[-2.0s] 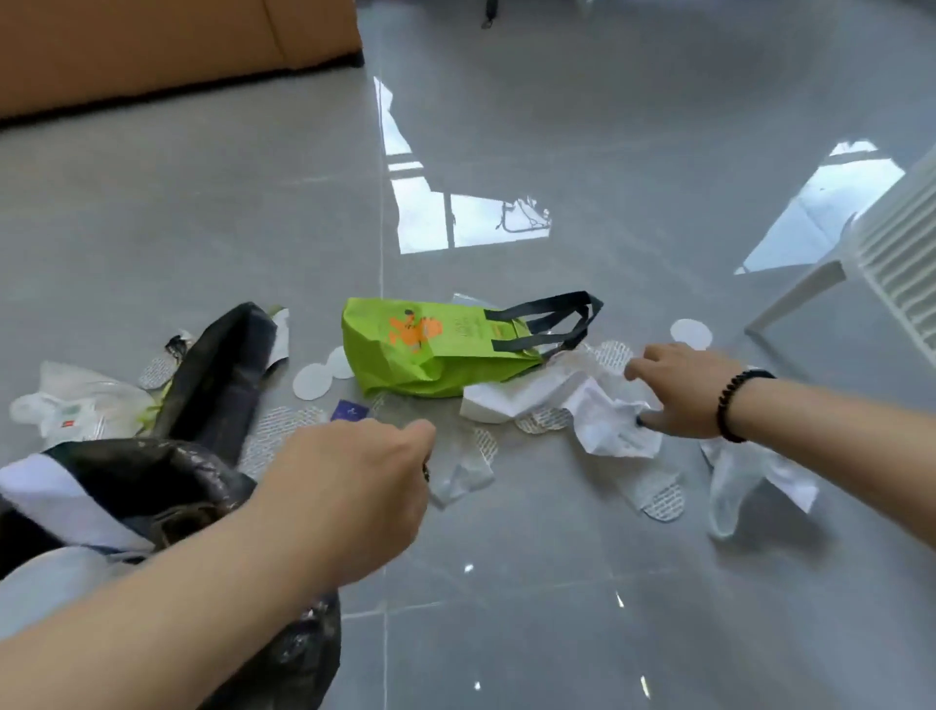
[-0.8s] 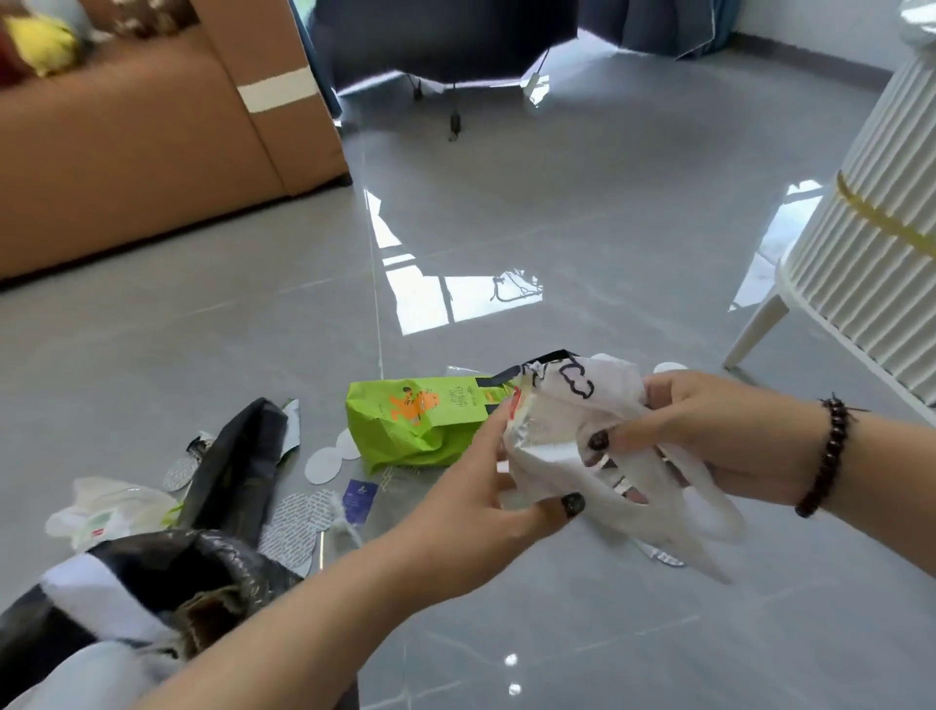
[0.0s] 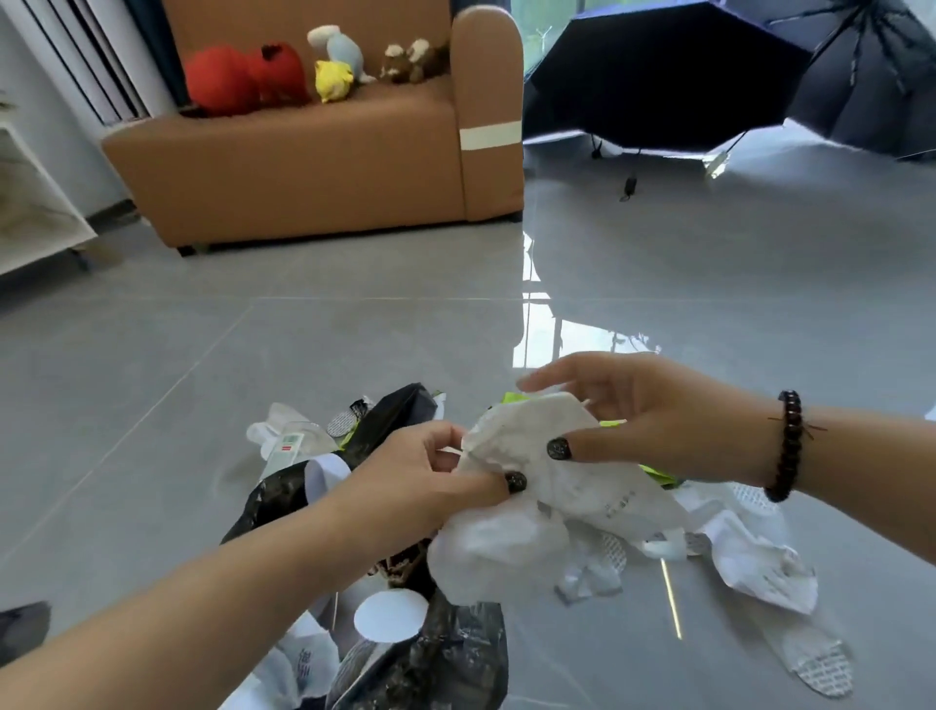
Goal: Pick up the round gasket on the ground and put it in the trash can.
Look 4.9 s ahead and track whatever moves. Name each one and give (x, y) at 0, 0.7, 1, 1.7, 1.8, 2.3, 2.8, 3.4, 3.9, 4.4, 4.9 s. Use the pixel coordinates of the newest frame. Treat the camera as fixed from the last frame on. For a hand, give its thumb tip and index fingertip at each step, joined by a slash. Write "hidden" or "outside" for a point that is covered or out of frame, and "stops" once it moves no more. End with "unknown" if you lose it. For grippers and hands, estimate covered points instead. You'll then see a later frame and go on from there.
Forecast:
white plastic bag with cartoon print: (541, 483) (541, 472) (536, 491) (572, 514) (605, 545) (554, 463) (576, 508) (548, 504) (322, 468) (262, 521) (281, 593)
gray ribbed trash can with black liner: (366, 615) (366, 615) (366, 615) (366, 615) (366, 615) (366, 615) (366, 615) (366, 615) (366, 615) (348, 637) (335, 627)
left hand: (520, 490)/(504, 466) (470, 462)/(436, 453) (493, 487)/(460, 484) (561, 520)/(591, 481) (592, 538)/(598, 490) (551, 474)/(581, 486) (594, 530)/(609, 486) (567, 542)/(558, 445) (332, 461)/(354, 455) (226, 636)/(210, 590) (222, 656)/(234, 596)
right hand: (541, 451)/(516, 397) (598, 463)/(541, 406) (666, 521)/(591, 430) (593, 518)/(570, 472) (603, 497)/(590, 476) (598, 496)/(602, 476) (621, 513)/(626, 521) (593, 535)/(573, 413) (353, 480)/(364, 443) (291, 483)/(304, 464) (305, 564)/(301, 582)

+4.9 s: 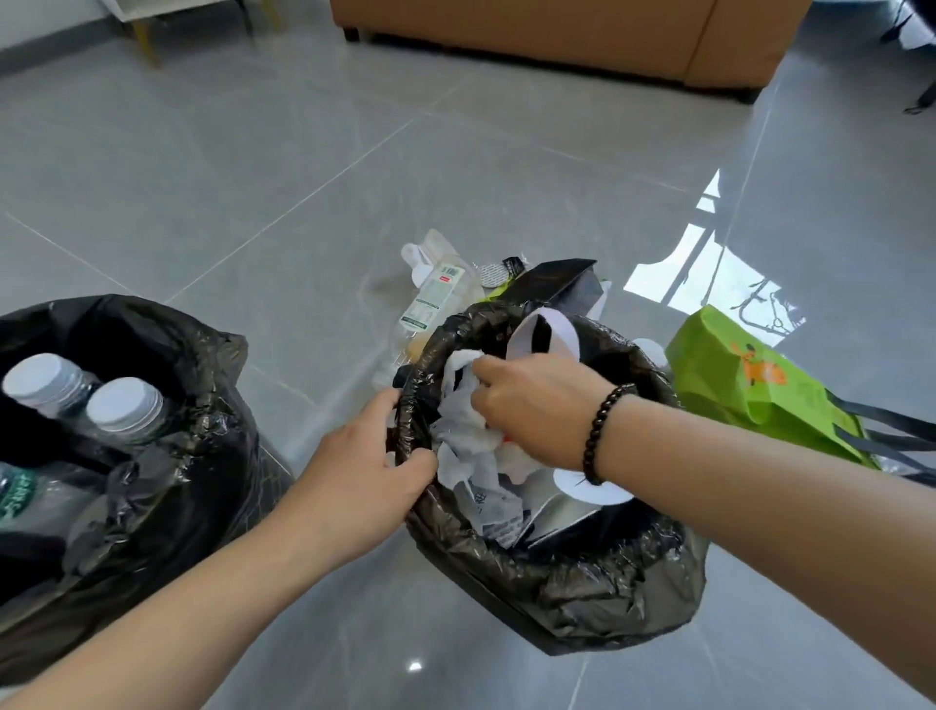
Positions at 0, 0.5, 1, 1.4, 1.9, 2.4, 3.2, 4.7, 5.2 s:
white plastic bag with cartoon print: (468, 417) (560, 451) (621, 461) (628, 467) stops
gray ribbed trash can with black liner: (544, 476) (626, 492) (690, 508) (654, 491) stops
clear plastic bottle with green and white label: (436, 300) (436, 300) (436, 300) (436, 309) (395, 326) (269, 279) (3, 466) (12, 451) hidden
left hand: (433, 455)/(438, 402) (518, 468)/(509, 422) (410, 389)/(381, 366) (414, 391)/(382, 358) (373, 405)/(360, 401) (340, 413)/(332, 417) outside outside (523, 378)/(524, 384)
right hand: (505, 400)/(494, 416) (538, 395)/(549, 418) (540, 365)/(557, 394) (551, 368)/(542, 392) (483, 367)/(470, 313) (257, 332)/(302, 240) outside/(14, 429) outside (682, 330)/(636, 344)

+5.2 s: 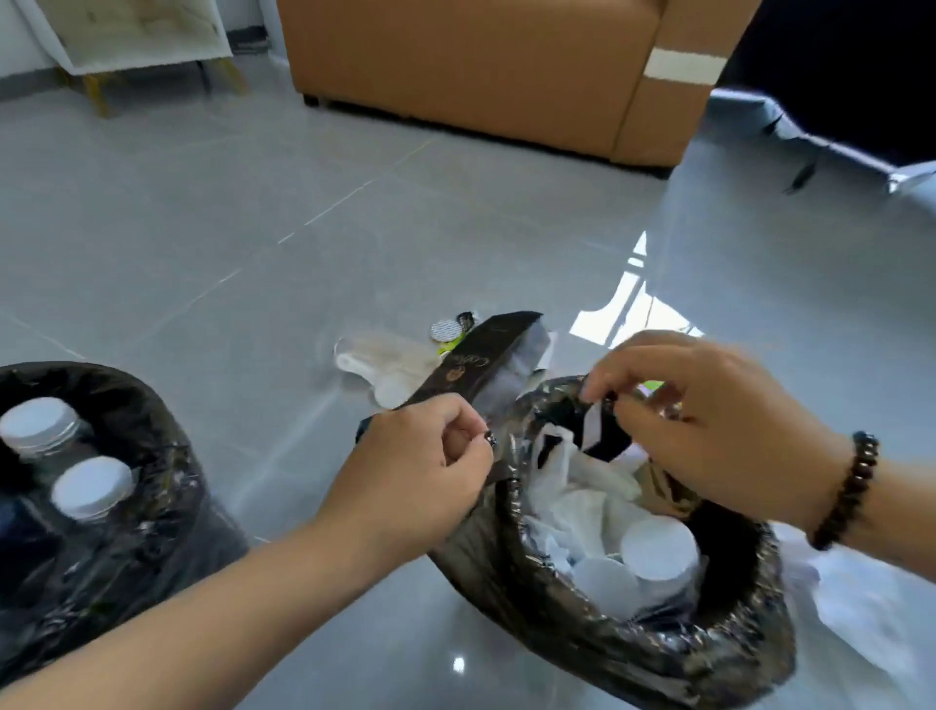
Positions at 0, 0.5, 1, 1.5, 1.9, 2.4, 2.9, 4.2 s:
white plastic bag with cartoon print: (582, 501) (635, 522) (632, 555) (631, 495) (704, 502) stops
gray ribbed trash can with black liner: (629, 542) (665, 551) (701, 562) (673, 541) (673, 564) stops
long white receipt with green label: (856, 600) (856, 600) (849, 570) (886, 611) outside (924, 507) outside outside
left hand: (485, 439)/(487, 445) (727, 430)/(715, 407) (719, 482)/(720, 503) (781, 669)/(768, 659) outside/(878, 443) outside/(897, 473) outside/(896, 456) outside/(902, 483)
right hand: (616, 397)/(580, 411) outside/(935, 527) (830, 661)/(825, 633) (878, 603)/(862, 570) outside outside outside outside

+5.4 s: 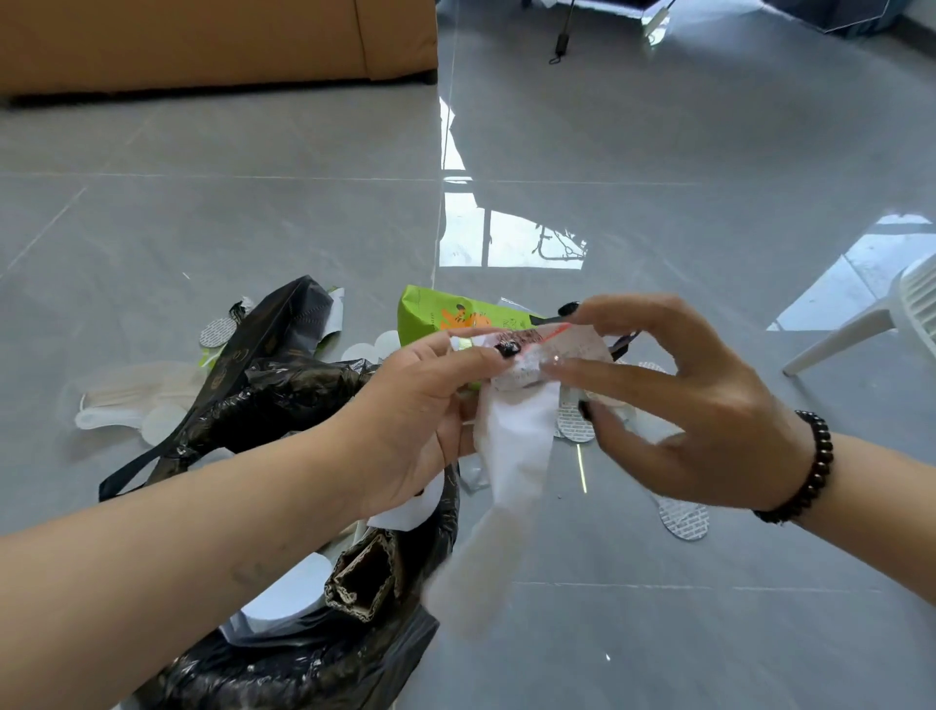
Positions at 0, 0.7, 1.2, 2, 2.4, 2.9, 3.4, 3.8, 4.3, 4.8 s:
long white receipt with green label: (524, 403) (556, 349) (501, 328) (222, 439) (263, 492) (299, 479) stops
small clear plastic bag: (663, 465) (663, 465) (663, 465) (663, 465) (663, 465) (663, 465) (663, 465) (663, 465) (633, 458) (637, 480)
left hand: (522, 368)/(522, 339) (533, 406)/(531, 383) (470, 314)/(446, 322) (199, 431)/(182, 407) (266, 498)/(244, 482) (347, 441)/(348, 370) (674, 425)/(672, 399) (580, 516)/(587, 492) (604, 517)/(609, 496) (606, 484)/(590, 445)
right hand: (588, 384)/(549, 355) (553, 330)/(542, 322) (547, 318)/(497, 334) (264, 429)/(317, 425) (348, 465)/(314, 443) (518, 425)/(493, 422) (687, 445)/(706, 440) (681, 468)/(713, 454) (653, 470)/(687, 474) (665, 474)/(672, 476)

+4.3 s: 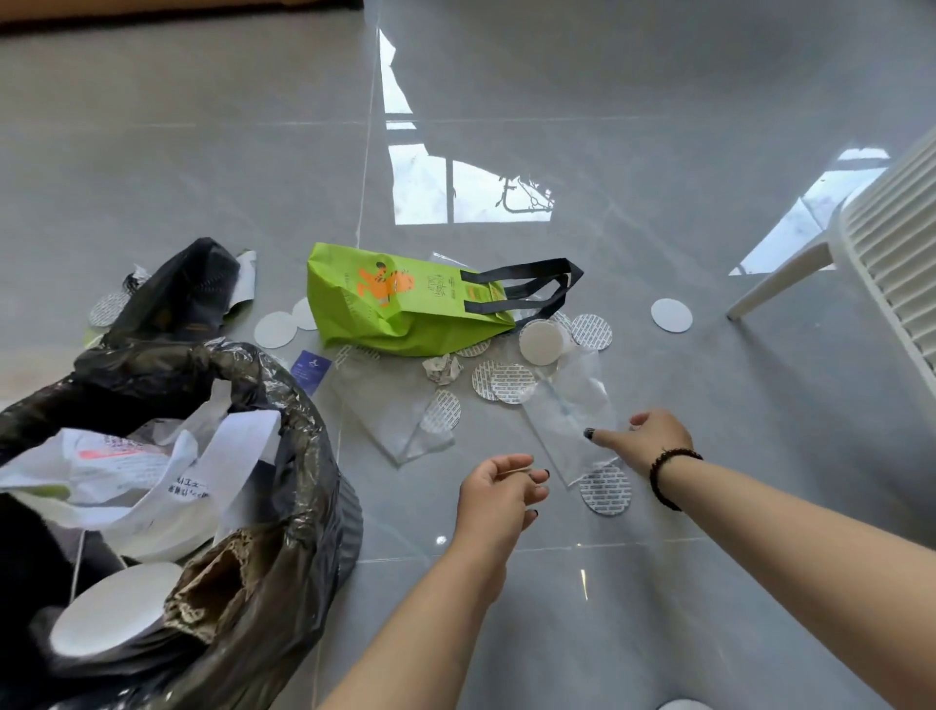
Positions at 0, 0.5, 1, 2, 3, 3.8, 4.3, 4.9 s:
small clear plastic bag: (570, 417) (565, 443) (560, 452) (547, 471) (512, 505) (93, 423) (67, 623) outside
round gasket with printed text: (605, 490) (605, 490) (605, 490) hidden (610, 483) (539, 492) outside hidden
left hand: (528, 485)/(533, 462) (524, 452)/(509, 410) (556, 475)/(542, 440) (516, 469)/(520, 458) (488, 485)/(495, 491) (91, 357)/(97, 289) outside/(55, 594) outside
right hand: (589, 429)/(624, 430) (592, 435)/(598, 437) (561, 437)/(564, 418) (550, 456)/(553, 420) (615, 506)/(625, 459) (559, 496)/(562, 486) (24, 376)/outside (167, 367)/(146, 331)

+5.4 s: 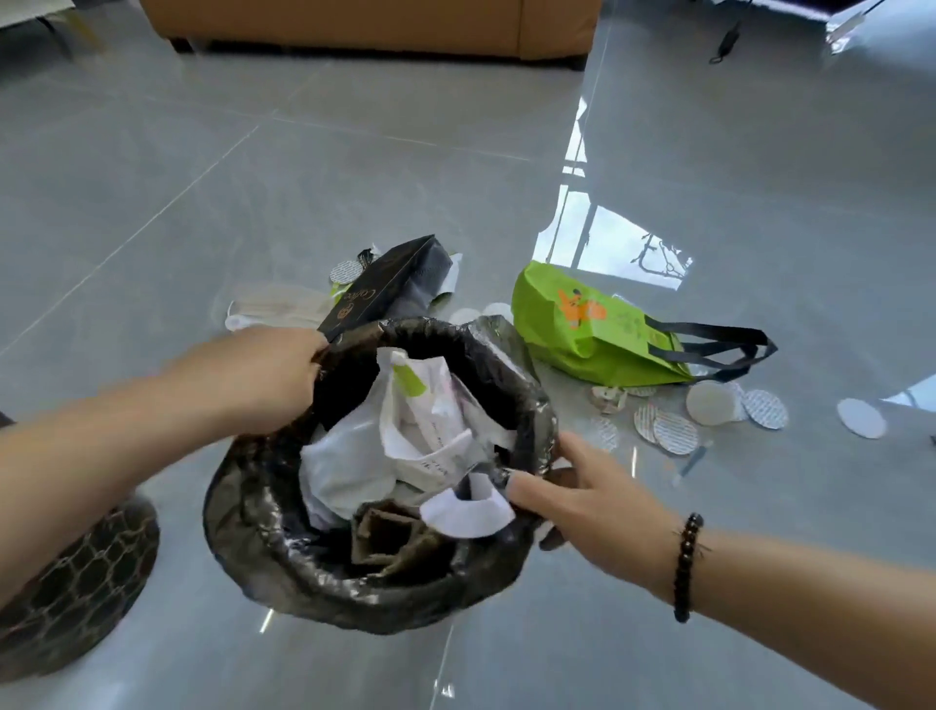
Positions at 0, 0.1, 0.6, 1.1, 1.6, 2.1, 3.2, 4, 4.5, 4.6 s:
gray ribbed trash can with black liner: (388, 476) (369, 467) (359, 437) stops
long white receipt with green label: (427, 422) (411, 424) (390, 408) (390, 408) (390, 408) (390, 408) (390, 408) (390, 408) hidden hidden
small clear plastic bag: (348, 461) (329, 445) (390, 396) (390, 396) (390, 396) (390, 396) (390, 396) hidden hidden hidden
clear plastic zip bag: (573, 424) (573, 424) (573, 424) (573, 424) (565, 432) (585, 451) (314, 401) (253, 393) hidden hidden
thin blue and clear wrapper strip: (690, 463) (690, 463) (690, 463) (690, 463) (699, 490) (682, 459) (690, 488) (698, 485) (750, 431) (760, 421)
pair of round gaskets with printed text: (665, 429) (665, 429) (665, 429) (665, 429) (665, 429) (664, 428) (670, 449) (683, 463) (762, 399) (738, 404)
round gasket with printed text: (600, 435) (600, 435) (600, 435) (600, 435) (600, 435) (600, 435) (600, 435) (615, 455) (625, 467) (643, 451)
left hand: (307, 369)/(312, 381) (310, 341)/(325, 349) (677, 423)/(671, 425) (524, 463)/(543, 438) (580, 444)/(527, 405) (580, 446)/(562, 393) (303, 406)/(348, 366) (632, 479)/(623, 431) (622, 472)/(618, 460) (644, 461)/(634, 452)
right hand: (489, 481)/(507, 469) (482, 510)/(485, 518) (769, 481)/(782, 480) (685, 459)/(704, 435) (709, 485)/(712, 486) (682, 451)/(676, 423) (679, 475)/(695, 441) (693, 465)/(706, 458) (778, 412)/(781, 394) (749, 413)/(747, 384)

